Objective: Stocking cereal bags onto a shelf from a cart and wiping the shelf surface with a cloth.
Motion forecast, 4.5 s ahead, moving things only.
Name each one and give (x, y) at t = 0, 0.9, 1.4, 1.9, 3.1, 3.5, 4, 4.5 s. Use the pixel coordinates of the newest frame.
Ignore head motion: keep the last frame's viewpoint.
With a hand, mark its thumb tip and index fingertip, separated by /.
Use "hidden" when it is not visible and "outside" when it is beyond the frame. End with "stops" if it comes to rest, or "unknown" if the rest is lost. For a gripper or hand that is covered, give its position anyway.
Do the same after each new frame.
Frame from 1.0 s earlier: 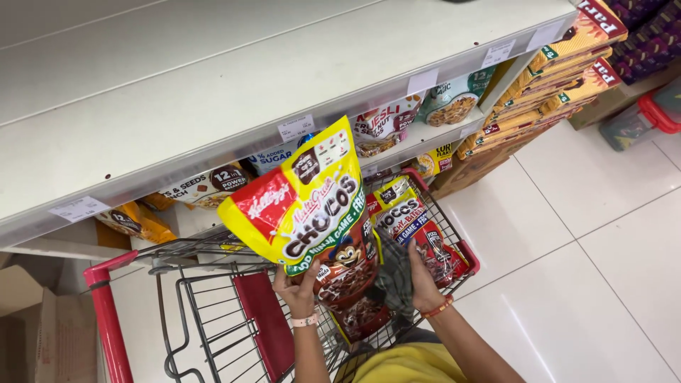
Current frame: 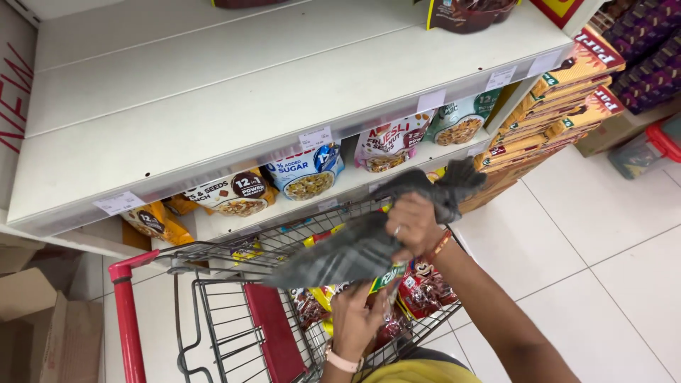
yellow and brown Chocos cereal bag: (375, 283) (360, 256) (356, 262) (361, 274) (395, 258) (387, 277) (421, 246) (476, 188)
dark grey checked cloth: (367, 239) (418, 226) (407, 246) (376, 264) hidden hidden (355, 274) hidden
left hand: (385, 295)/(374, 293) (346, 259)/(344, 256) (342, 270)/(331, 239) (349, 271)/(353, 267) (360, 261)/(335, 238) (380, 300)/(370, 276) (417, 295)/(399, 255) (477, 232)/(458, 206)
right hand: (383, 265)/(393, 232) (366, 255)/(371, 233) (436, 200)/(426, 203) (383, 262)/(374, 260) (418, 284)/(413, 272) (420, 311)/(423, 278) (457, 315)/(463, 254) (518, 253)/(521, 192)

